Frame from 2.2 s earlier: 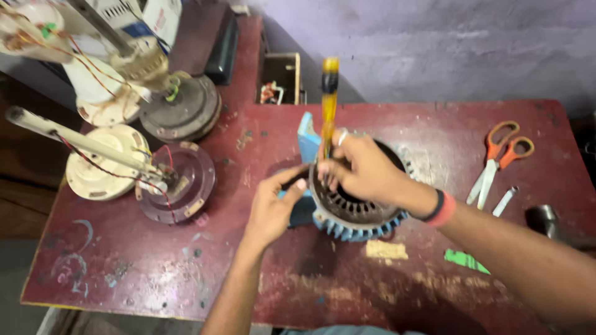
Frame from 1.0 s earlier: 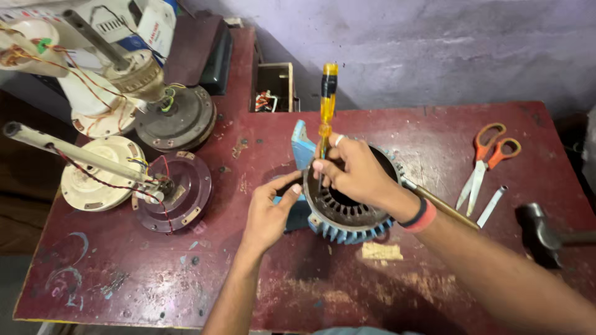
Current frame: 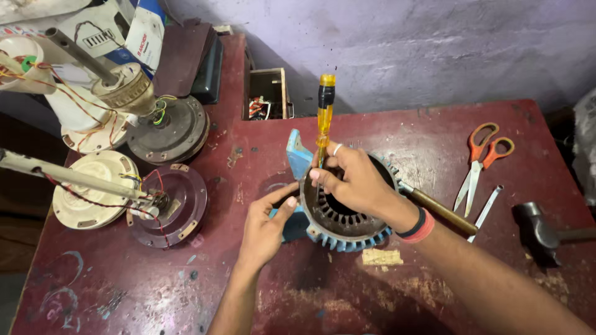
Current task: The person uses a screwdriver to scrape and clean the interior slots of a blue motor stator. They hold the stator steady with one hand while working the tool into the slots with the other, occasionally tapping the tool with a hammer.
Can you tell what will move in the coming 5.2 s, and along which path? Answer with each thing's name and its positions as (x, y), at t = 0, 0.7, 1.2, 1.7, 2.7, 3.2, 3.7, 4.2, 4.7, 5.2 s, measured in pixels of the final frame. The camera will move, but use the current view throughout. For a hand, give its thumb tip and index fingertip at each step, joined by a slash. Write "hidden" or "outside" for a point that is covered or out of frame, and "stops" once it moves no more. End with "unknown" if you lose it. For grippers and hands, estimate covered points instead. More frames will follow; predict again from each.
yellow screwdriver with black tape: (322, 136) (328, 128) (309, 131) (314, 132) (416, 257) (409, 264) (405, 266) (420, 271) (400, 265) (406, 265)
right hand: (315, 172)/(316, 166) (315, 170)/(317, 167) (308, 176)/(309, 172) (311, 176)/(312, 174) (381, 247)/(377, 240) (366, 250)/(368, 245) (369, 251)/(368, 244) (376, 246)/(376, 244) (368, 250)/(370, 248) (365, 247)/(365, 241)

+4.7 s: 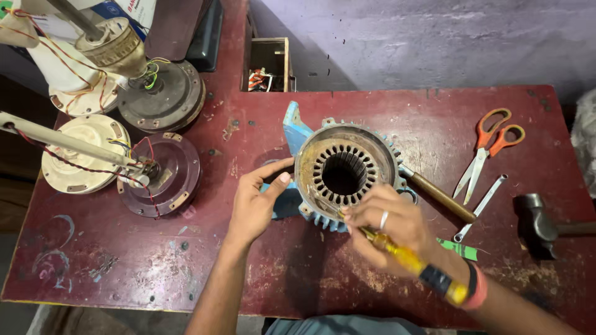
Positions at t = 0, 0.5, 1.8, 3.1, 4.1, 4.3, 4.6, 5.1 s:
yellow screwdriver with black tape: (391, 248) (397, 249) (316, 119) (311, 117) (315, 112) (318, 114) (318, 116) (318, 109)
small wooden-handled hammer: (435, 194) (435, 194) (435, 194) (469, 145) (421, 21) (417, 23) (420, 32) (450, 26)
left hand: (290, 176)/(295, 162) (290, 178)/(295, 163) (326, 155)/(333, 157) (314, 155)/(320, 154) (315, 153)/(320, 150) (315, 155)/(322, 150) (316, 157)/(322, 152) (316, 149)/(325, 149)
right hand: (359, 232)/(361, 230) (357, 228)/(357, 223) (444, 156)/(441, 156) (466, 160)/(473, 157) (412, 18)/(400, 4) (419, 2)/(442, 27) (419, 29)/(412, 26) (459, 29)/outside

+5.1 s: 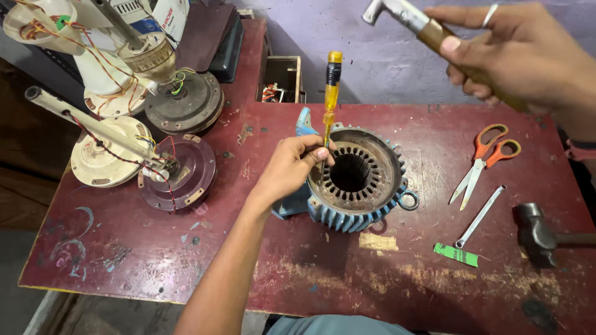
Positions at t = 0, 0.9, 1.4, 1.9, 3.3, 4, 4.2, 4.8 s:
yellow screwdriver with black tape: (330, 114) (342, 119) (345, 119) (343, 117) (341, 123) (349, 124) (351, 126) (346, 121)
small wooden-handled hammer: (445, 45) (444, 60) (487, 41) (460, 56) (458, 120) (472, 68) (461, 74) (528, 64)
left hand: (326, 149)/(334, 150) (334, 152)/(340, 149) (335, 156)/(339, 154) (334, 152)/(339, 149) (337, 163)/(333, 149) stops
right hand: (453, 47)/(431, 19) (451, 60)/(434, 26) (469, 29)/(465, 26) (467, 65)/(455, 25) (466, 128)/(454, 98) (479, 79)/(467, 37) (472, 74)/(456, 42) (499, 71)/(497, 27)

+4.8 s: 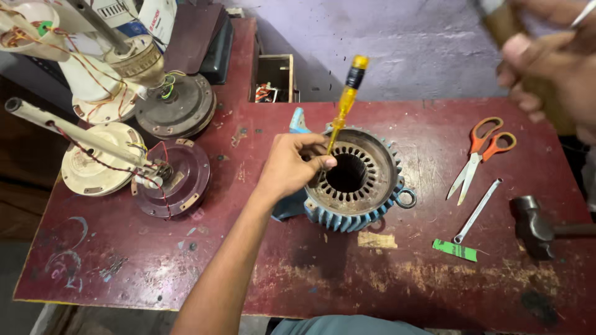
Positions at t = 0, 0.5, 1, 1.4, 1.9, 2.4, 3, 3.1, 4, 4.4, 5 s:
yellow screwdriver with black tape: (340, 118) (340, 119) (341, 125) (257, 78) (311, 96) (383, 153) (362, 120) (359, 120) (346, 114) (357, 103) (339, 104)
small wooden-handled hammer: (521, 54) (466, 76) (440, 86) (468, 146) (434, 195) (424, 183) stops
left hand: (333, 163)/(328, 144) (333, 162)/(327, 148) (334, 167)/(322, 160) (282, 117)/(281, 104) (296, 128)/(299, 117) (337, 160)/(343, 149) (273, 114)/(284, 113) (275, 116)/(287, 115) (297, 124)/(303, 123) (298, 126)/(303, 126) (299, 129)/(303, 127)
right hand: (493, 62)/(489, 17) (466, 84)/(453, 44) (445, 84)/(437, 36) (459, 154)/(468, 129) (436, 208)/(439, 191) (372, 178)/(375, 145) (335, 152)/(348, 129) (333, 155)/(345, 131) (325, 149)/(331, 126) (330, 139)/(341, 118) (326, 143)/(332, 112)

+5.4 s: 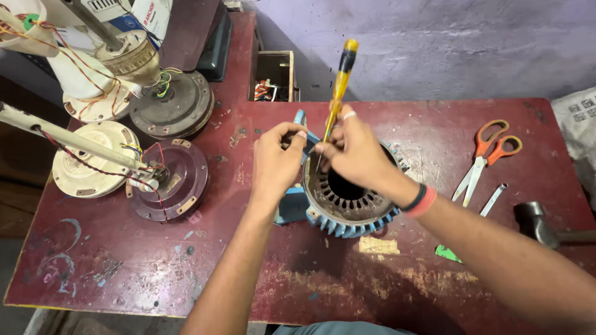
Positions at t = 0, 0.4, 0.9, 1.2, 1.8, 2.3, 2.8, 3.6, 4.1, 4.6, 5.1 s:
yellow screwdriver with black tape: (336, 102) (342, 107) (333, 108) (318, 123) (327, 108) (326, 110) (319, 117) (390, 215) (405, 248) (396, 243) (374, 238)
right hand: (321, 149)/(327, 113) (323, 150)/(331, 114) (320, 155)/(325, 127) (315, 164)/(312, 133) (315, 152)/(322, 122) (315, 155)/(320, 125) (311, 165)/(306, 133) (343, 216)/(342, 209) (362, 232)/(350, 214) (348, 226)/(343, 213) (337, 219)/(339, 208)

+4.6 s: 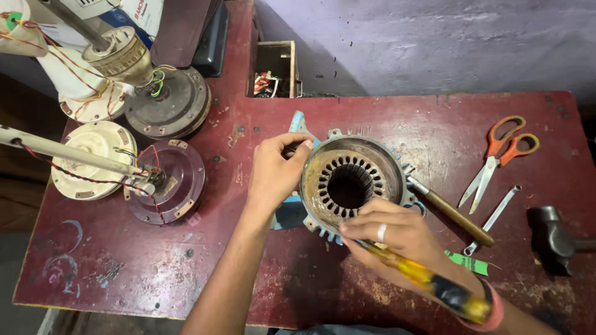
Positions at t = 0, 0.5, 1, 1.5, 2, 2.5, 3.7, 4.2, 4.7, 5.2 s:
yellow screwdriver with black tape: (395, 262) (371, 258) (370, 254) (360, 262) (350, 263) (354, 240) (350, 276) (349, 239) (354, 267) (347, 246)
right hand: (345, 241)/(339, 230) (333, 236)/(334, 226) (329, 230)/(332, 219) (322, 225)/(324, 216) (318, 230)/(320, 220) (323, 226)/(322, 213) (318, 232)/(321, 225) (320, 224)/(321, 216) (321, 229)/(321, 225) (322, 229)/(321, 222)

